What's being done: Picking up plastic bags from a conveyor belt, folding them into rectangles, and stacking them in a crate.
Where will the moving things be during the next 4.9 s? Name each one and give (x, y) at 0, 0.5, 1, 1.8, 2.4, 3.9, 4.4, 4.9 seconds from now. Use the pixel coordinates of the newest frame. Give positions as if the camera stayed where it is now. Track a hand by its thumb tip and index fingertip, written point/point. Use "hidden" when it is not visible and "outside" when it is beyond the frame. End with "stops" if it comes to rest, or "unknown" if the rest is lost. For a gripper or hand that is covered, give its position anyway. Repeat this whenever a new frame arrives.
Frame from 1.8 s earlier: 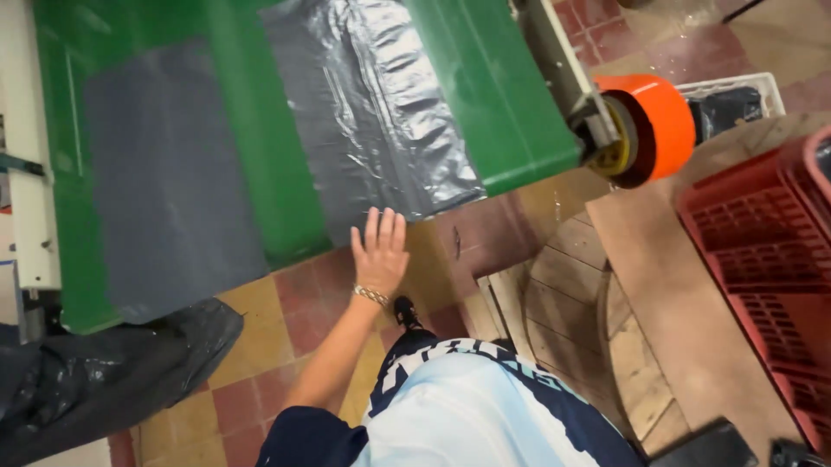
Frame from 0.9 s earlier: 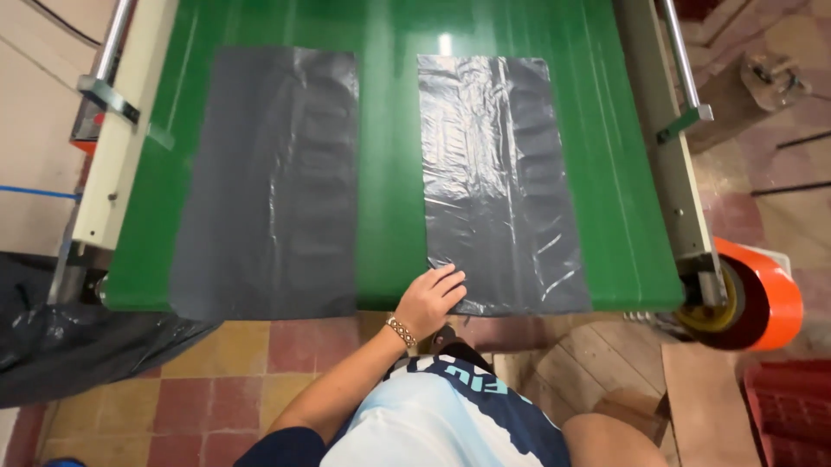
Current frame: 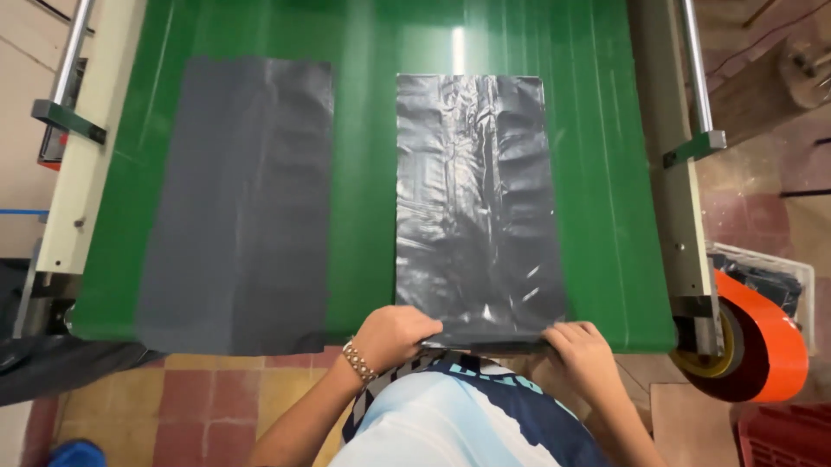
dark gray plastic bag: (476, 210) (472, 195) (463, 188) (459, 210) (462, 204) (501, 223) stops
left hand: (414, 331)/(434, 334) (416, 161)/(410, 155) (413, 115)/(403, 110) (366, 179)/(376, 181) (458, 214)/(444, 173) (367, 252)/(360, 244) (53, 395)/(82, 367) outside
right hand: (549, 347)/(544, 340) (551, 159)/(550, 144) (512, 127)/(524, 100) (525, 222)/(518, 221) (458, 211)/(477, 168) (492, 269)/(495, 253) (234, 320)/(217, 310) (150, 318)/(125, 309)

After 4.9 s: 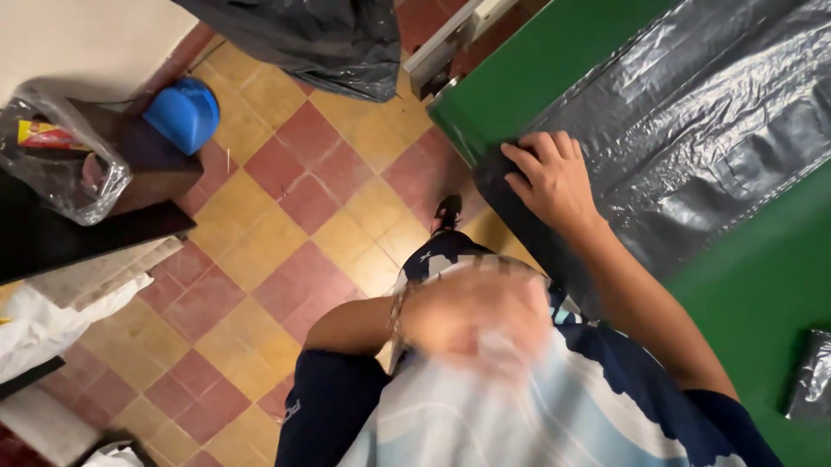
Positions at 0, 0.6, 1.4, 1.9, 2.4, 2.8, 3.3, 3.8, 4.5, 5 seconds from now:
dark gray plastic bag: (682, 136) (685, 138) (691, 137) (691, 136) (699, 138) (695, 146) (675, 153) (655, 167) (679, 154) (669, 138)
left hand: (512, 411)/(545, 379) (501, 191)/(504, 169) (503, 184)/(508, 179) (511, 186)/(516, 169) (535, 148)/(542, 140) (509, 187)/(507, 162) (494, 180)/(502, 172) (491, 183)/(496, 176) (496, 189)/(510, 147) (532, 197)/(550, 196)
right hand: (508, 175)/(508, 152) (513, 165)/(511, 158) (528, 171)/(531, 173) (524, 173)/(528, 178) (525, 174)/(532, 177) (554, 151)/(564, 147) (553, 126)/(582, 77) (555, 125)/(583, 78) (578, 145)/(616, 90) (594, 289)/(599, 272)

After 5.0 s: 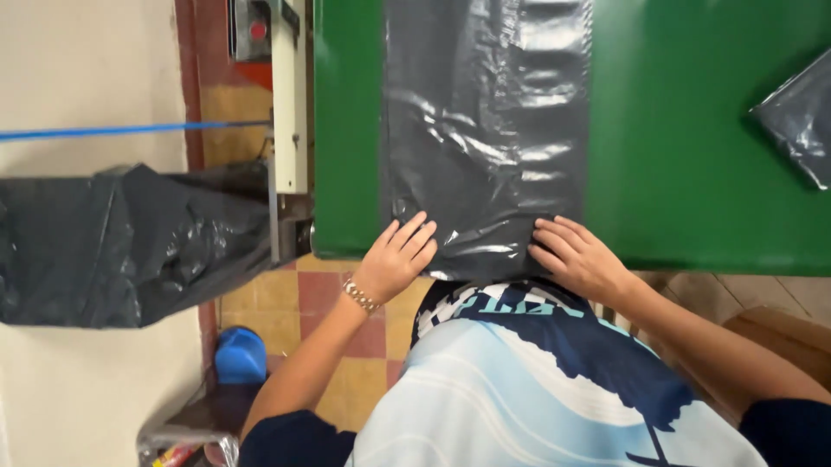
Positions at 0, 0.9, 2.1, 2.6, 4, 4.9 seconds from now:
dark gray plastic bag: (486, 110) outside (512, 7) (561, 61) outside outside
left hand: (428, 250)/(437, 238) outside (418, 96)/(409, 100) (494, 48)/(494, 97) (807, 141)/(786, 132) outside
right hand: (537, 263)/(528, 248) outside (518, 111)/(517, 66) (522, 150)/(514, 154) outside outside

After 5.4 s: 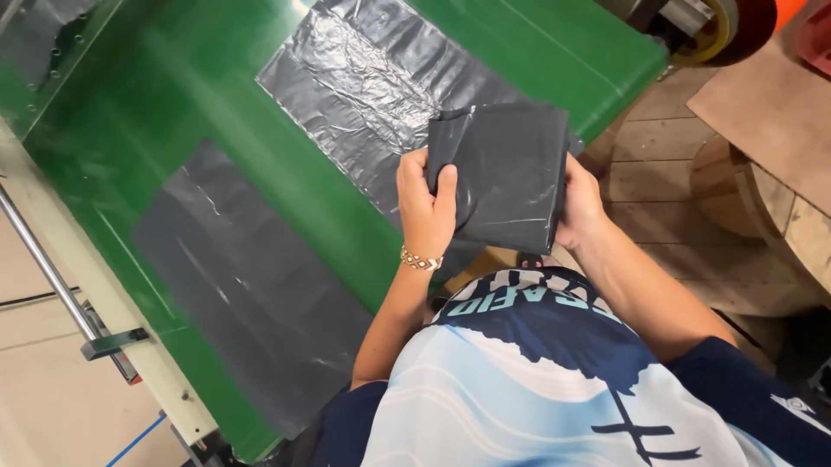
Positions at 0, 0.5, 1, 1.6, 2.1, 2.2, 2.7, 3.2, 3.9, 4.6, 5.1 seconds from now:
dark gray plastic bag: (499, 176) (591, 162) outside outside hidden hidden hidden hidden hidden hidden hidden
dark gray plastic bag: (390, 110) (390, 110) (390, 110) (407, 120) (394, 132) (383, 129) (385, 113) (384, 114) (392, 133) (385, 128) (395, 127)
left hand: (449, 165)/(436, 157) (529, 154)/(513, 144) (548, 229)/(536, 192) (475, 239)/(464, 227) (435, 251)/(433, 243) (401, 232)/(400, 220) (282, 113)/(277, 115) (287, 108)/(262, 111) (324, 186)/(323, 182) (390, 153)/(347, 134) (397, 200)/(389, 199)
right hand: (549, 152)/(539, 166) (599, 154)/(602, 150) outside (581, 208)/(582, 175) (547, 154)/(527, 153) (524, 127)/(504, 123) (356, 28)/(346, 15) (359, 39)/(358, 22) (439, 87)/(427, 85) (380, 134)/(363, 91) (405, 195)/(372, 169)

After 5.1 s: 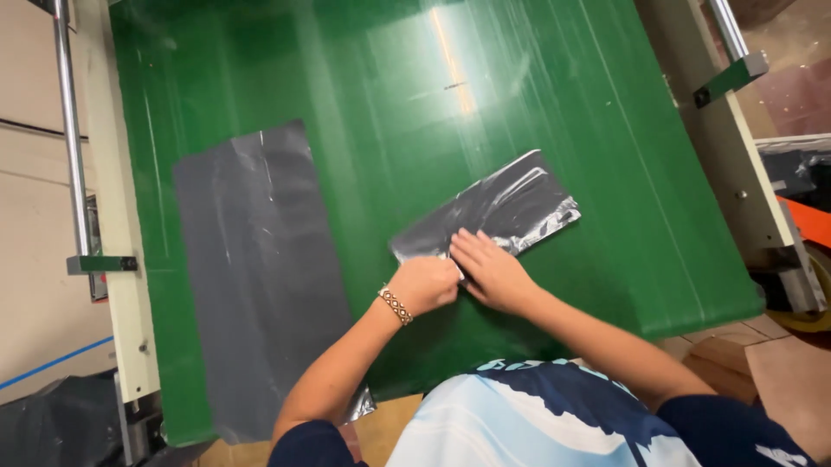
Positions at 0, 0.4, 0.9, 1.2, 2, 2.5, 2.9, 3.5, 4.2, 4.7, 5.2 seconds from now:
dark gray plastic bag: (491, 218) (516, 226) (529, 222) (536, 218) stops
dark gray plastic bag: (262, 279) (262, 279) (262, 279) (262, 279) (276, 282) (283, 221) (305, 203) (288, 202) (276, 234) (299, 272) (332, 256)
left hand: (454, 284)/(447, 280) (468, 198)/(481, 225) (497, 218)/(474, 213) (435, 317)/(415, 309) (270, 377)/(245, 358) (126, 243)/(190, 244) (207, 209)/(203, 214) (193, 194)/(230, 197) (222, 296)/(202, 277) (274, 342)/(279, 334) (286, 265)/(278, 271)
right hand: (465, 286)/(450, 249) (530, 257)/(518, 258) (575, 253)/(557, 247) (499, 345)/(494, 325) (329, 419)/(328, 408) (287, 191)/(291, 178) (284, 146)/(284, 111) (283, 149)/(278, 134) (314, 257)/(296, 247) (266, 342)/(250, 332) (332, 275)/(330, 274)

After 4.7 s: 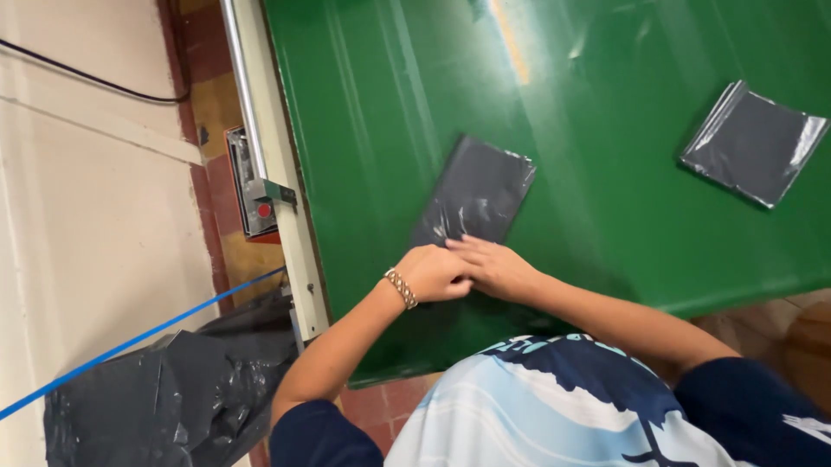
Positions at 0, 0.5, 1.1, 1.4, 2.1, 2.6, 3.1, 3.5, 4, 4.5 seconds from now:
dark gray plastic bag: (473, 208) (489, 199) (596, 203) (758, 153) (755, 144) outside outside outside outside outside
left hand: (469, 276)/(465, 270) (461, 200)/(444, 209) (581, 202)/(566, 198) (715, 126)/(690, 124) (719, 120)/(687, 116) outside outside outside outside outside
right hand: (461, 276)/(448, 263) (513, 210)/(503, 211) (591, 223)/(614, 186) (782, 174)/outside (786, 163)/outside outside outside outside outside outside

